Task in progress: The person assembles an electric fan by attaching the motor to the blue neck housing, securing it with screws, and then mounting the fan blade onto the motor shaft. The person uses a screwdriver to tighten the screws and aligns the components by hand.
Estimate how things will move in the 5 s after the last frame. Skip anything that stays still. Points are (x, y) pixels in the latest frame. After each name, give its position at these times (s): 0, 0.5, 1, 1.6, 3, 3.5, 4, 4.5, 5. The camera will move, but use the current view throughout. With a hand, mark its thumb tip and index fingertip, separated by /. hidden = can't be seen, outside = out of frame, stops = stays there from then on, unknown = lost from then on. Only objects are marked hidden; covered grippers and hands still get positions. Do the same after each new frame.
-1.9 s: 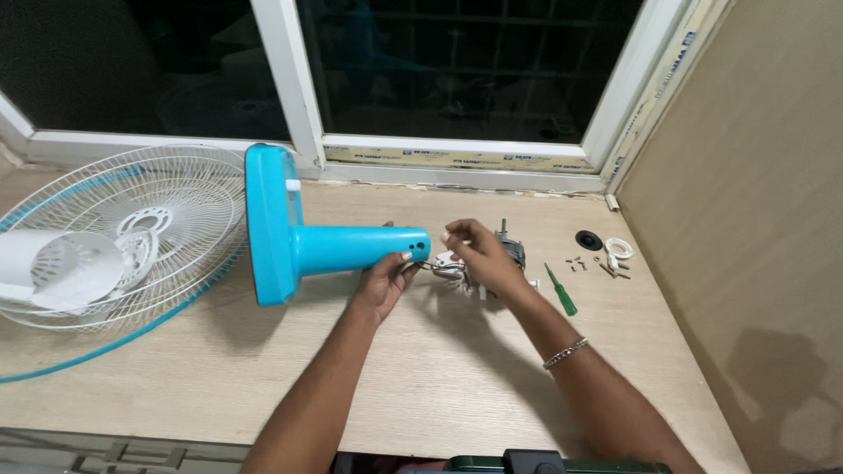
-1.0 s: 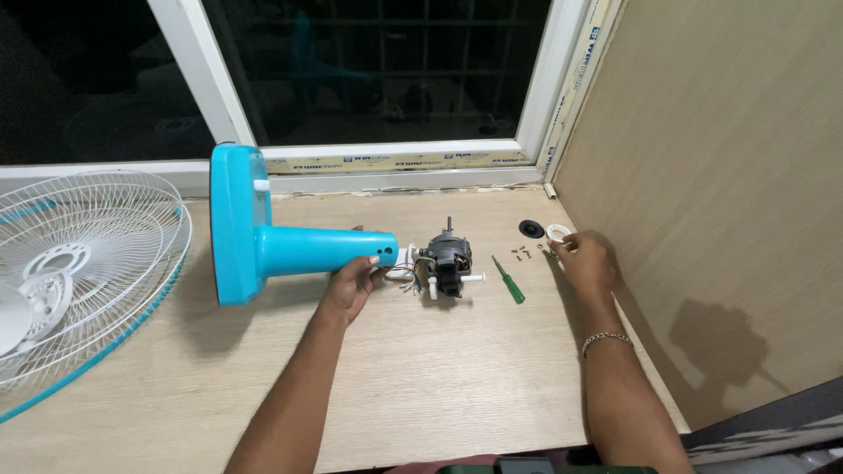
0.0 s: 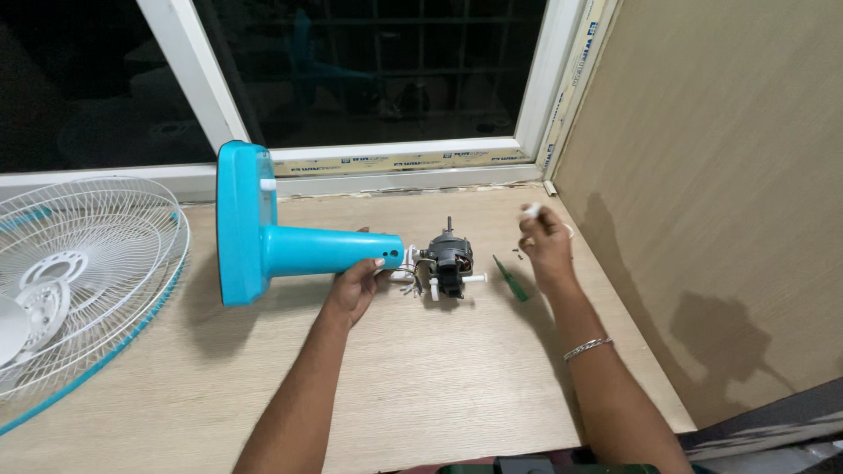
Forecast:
white plastic wing knob: (531, 212) (401, 243) (399, 248) (393, 255) (392, 259) (383, 258) (380, 257) (384, 258) (388, 255)
right hand: (524, 216)/(521, 209) (404, 252)/(399, 234) (400, 260)/(400, 239) (391, 268)/(395, 249) outside (377, 273)/(362, 253) (390, 267)/(388, 251) (396, 268)/(399, 254) (395, 266)/(408, 262)

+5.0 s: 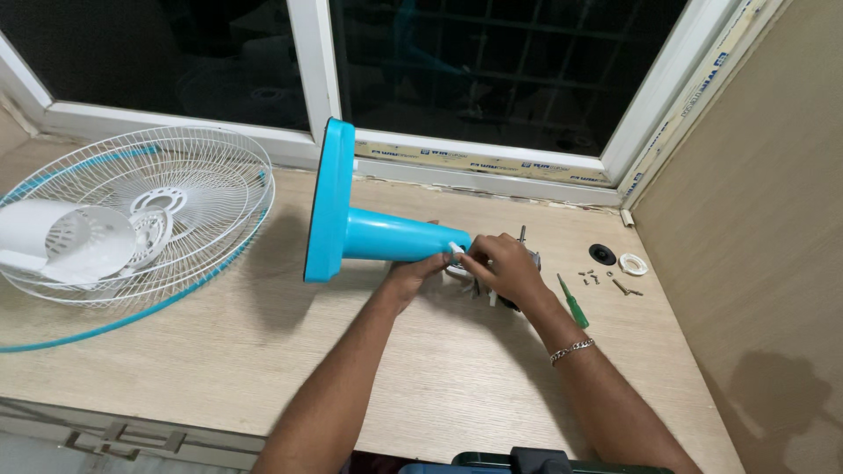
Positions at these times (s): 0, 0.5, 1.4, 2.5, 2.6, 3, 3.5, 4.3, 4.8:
blue fan base with neck: (365, 228) (360, 222) (361, 222) (342, 218) (341, 217) (347, 218) (342, 223) (354, 224) (357, 219)
white plastic wing knob: (456, 249) (458, 256) (455, 250) (432, 241) (430, 240) (439, 244) (438, 247) (447, 253) (445, 251)
left hand: (448, 255)/(436, 225) (443, 250)/(437, 226) (444, 255)/(437, 226) (421, 248)/(416, 220) (421, 247)/(416, 220) (427, 249)/(423, 220) (427, 253)/(421, 219) (435, 255)/(432, 224) (431, 253)/(431, 225)
right hand: (461, 261)/(474, 259) (455, 274)/(450, 256) (456, 262)/(466, 223) (505, 260)/(513, 242) (507, 263)/(515, 244) (521, 253)/(536, 235) (518, 259)/(525, 243) (506, 264)/(514, 244) (509, 260)/(516, 240)

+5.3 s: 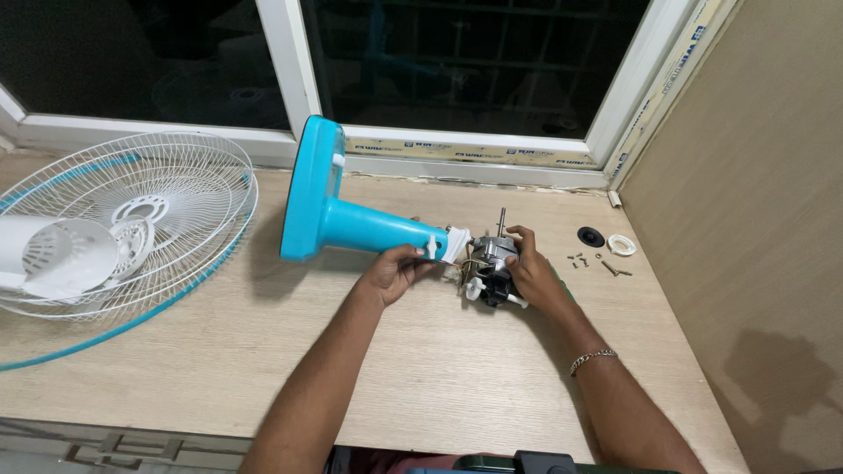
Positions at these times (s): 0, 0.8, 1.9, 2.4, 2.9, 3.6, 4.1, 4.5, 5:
long metal bolt: (609, 267) (611, 270) (594, 254) (540, 261) (529, 265) (509, 234) (447, 251) stops
right hand: (506, 251)/(513, 230) (605, 269)/(623, 267) (606, 241)/(610, 244) (592, 251)/(603, 252) (531, 267)/(526, 258) (514, 236)/(514, 232) (447, 259)/(448, 250) stops

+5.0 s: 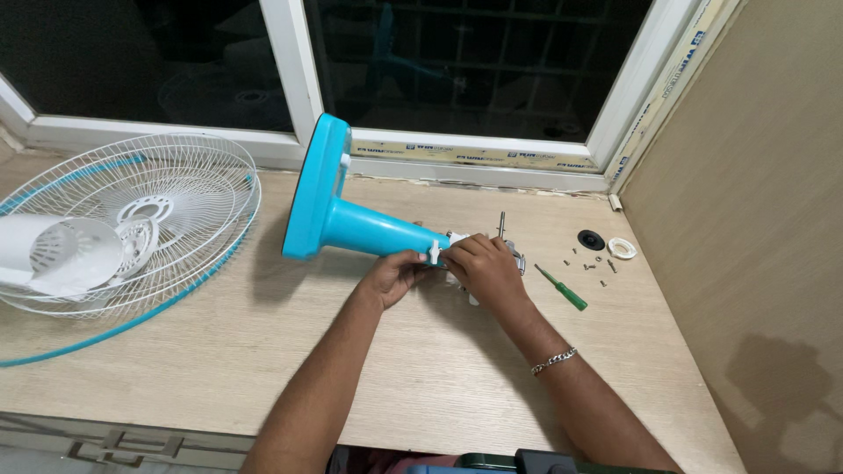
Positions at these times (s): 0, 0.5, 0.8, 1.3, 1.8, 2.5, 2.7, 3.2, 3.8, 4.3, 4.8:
blue fan base with neck: (345, 219) (346, 217) (346, 216) (350, 216) (350, 216) (356, 214) (355, 213) (356, 217) (357, 218) (359, 217) (365, 211)
fan motor with white bracket: (502, 262) (502, 262) (502, 262) (502, 262) (497, 282) (493, 282) (492, 280) (491, 284) (494, 283) stops
left hand: (422, 256)/(421, 226) (422, 256)/(422, 226) (422, 257)/(422, 225) (424, 257)/(425, 228) (422, 260)/(425, 229) (421, 248)/(427, 245) (420, 246)/(426, 243) (436, 269)/(431, 261) (472, 267)/(448, 238) (474, 266)/(446, 241) (489, 259)/(451, 239)
right hand: (445, 264)/(448, 256) (443, 262)/(446, 256) (444, 257)/(446, 250) (448, 256)/(452, 251) (448, 264)/(456, 236) (443, 254)/(462, 241) (444, 251)/(455, 234) (446, 252)/(446, 228) (449, 243)/(446, 217) (459, 236)/(452, 213) (463, 247)/(460, 223)

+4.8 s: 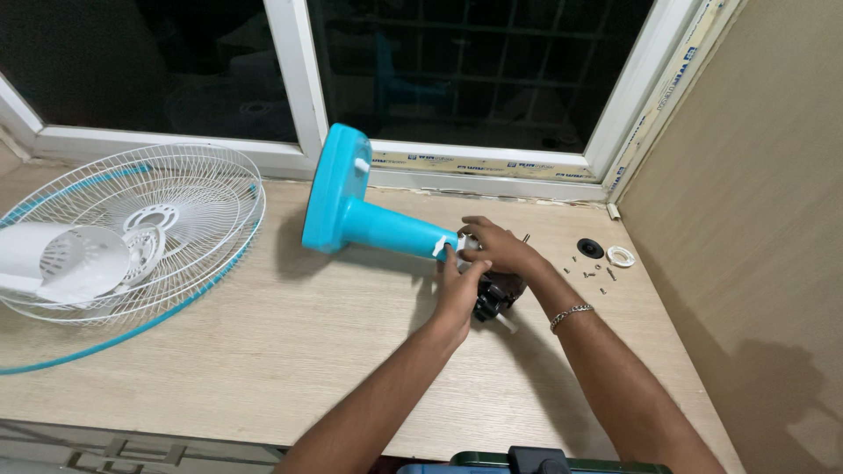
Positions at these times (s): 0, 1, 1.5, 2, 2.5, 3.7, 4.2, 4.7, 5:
blue fan base with neck: (365, 219) (362, 216) (335, 214) (331, 226) (341, 232) (341, 229) (338, 221) stops
fan motor with white bracket: (497, 287) (494, 287) (495, 260) (498, 263) (497, 256) (496, 265) stops
small metal nut: (598, 267) (598, 267) (598, 267) (598, 267) (598, 267) (599, 262) (564, 237) hidden hidden
left hand: (487, 264)/(450, 246) (488, 263)/(447, 242) (440, 246)/(440, 234) (412, 233)/(445, 236) (426, 239)/(447, 249) (434, 242)/(445, 238) (426, 238)/(448, 241) (423, 242)/(447, 244) (421, 245)/(453, 252)
right hand: (461, 253)/(458, 231) (457, 264)/(459, 237) (448, 251)/(448, 223) (450, 267)/(438, 237) (447, 290)/(442, 253) (600, 264)/(599, 262) (563, 237)/(565, 235) (452, 253)/(451, 242) (436, 312)/(435, 306)

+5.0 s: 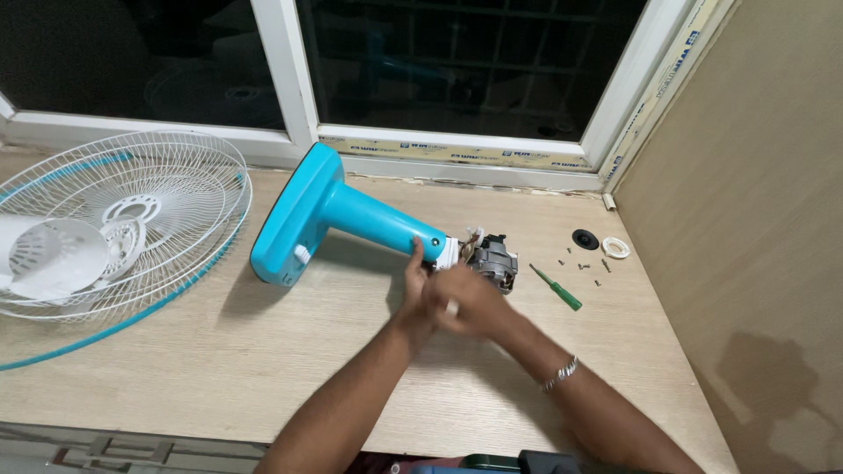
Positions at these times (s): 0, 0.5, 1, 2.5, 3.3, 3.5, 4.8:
right hand: (431, 309)/(430, 302) (402, 473)/(386, 465) (454, 284)/(453, 273) (454, 274)/(455, 261) stops

